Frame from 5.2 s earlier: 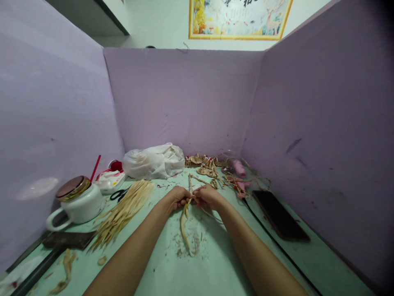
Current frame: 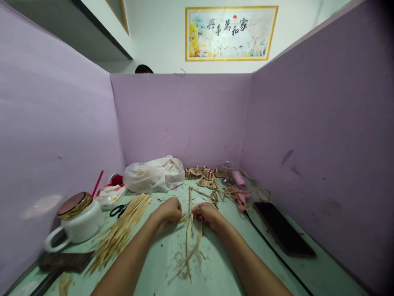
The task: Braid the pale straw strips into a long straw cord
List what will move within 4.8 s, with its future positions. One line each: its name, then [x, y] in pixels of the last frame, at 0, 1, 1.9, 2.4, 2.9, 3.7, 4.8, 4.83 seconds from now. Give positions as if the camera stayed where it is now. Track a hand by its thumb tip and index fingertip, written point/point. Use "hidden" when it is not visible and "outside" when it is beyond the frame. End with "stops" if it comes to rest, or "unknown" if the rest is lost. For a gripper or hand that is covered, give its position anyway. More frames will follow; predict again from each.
pale straw strip: [171, 225] [173, 236] [175, 232] [177, 232] [185, 255] [201, 252] hidden hidden
left hand: [178, 218]/[180, 218] [189, 216]/[189, 216] [189, 214]/[191, 216] [189, 216]/[186, 216] [191, 215]/[191, 215] [192, 217]/[190, 216] stops

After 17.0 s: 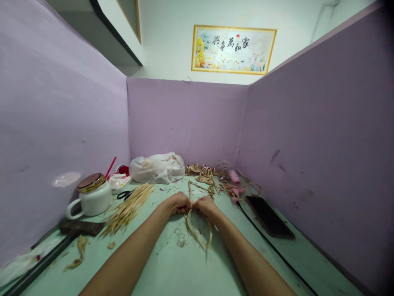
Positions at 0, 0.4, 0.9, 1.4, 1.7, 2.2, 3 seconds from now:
pale straw strip: hidden hidden hidden hidden [137, 199] [167, 236] [172, 240]
left hand: [190, 208]/[190, 208] [186, 206]/[185, 208] [147, 187]/[147, 188] [149, 189]/[145, 190] [153, 175]/[153, 174] [181, 215]/[182, 214] [193, 207]/[187, 210]

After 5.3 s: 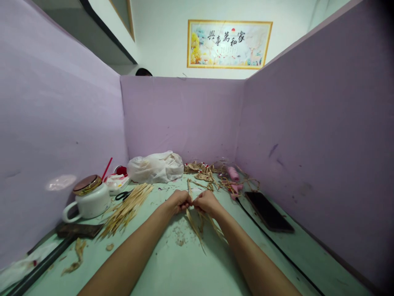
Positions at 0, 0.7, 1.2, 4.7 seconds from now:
right hand: [194, 205]/[195, 206] [198, 198]/[198, 198] [192, 207]/[194, 208] [194, 210]/[192, 209]

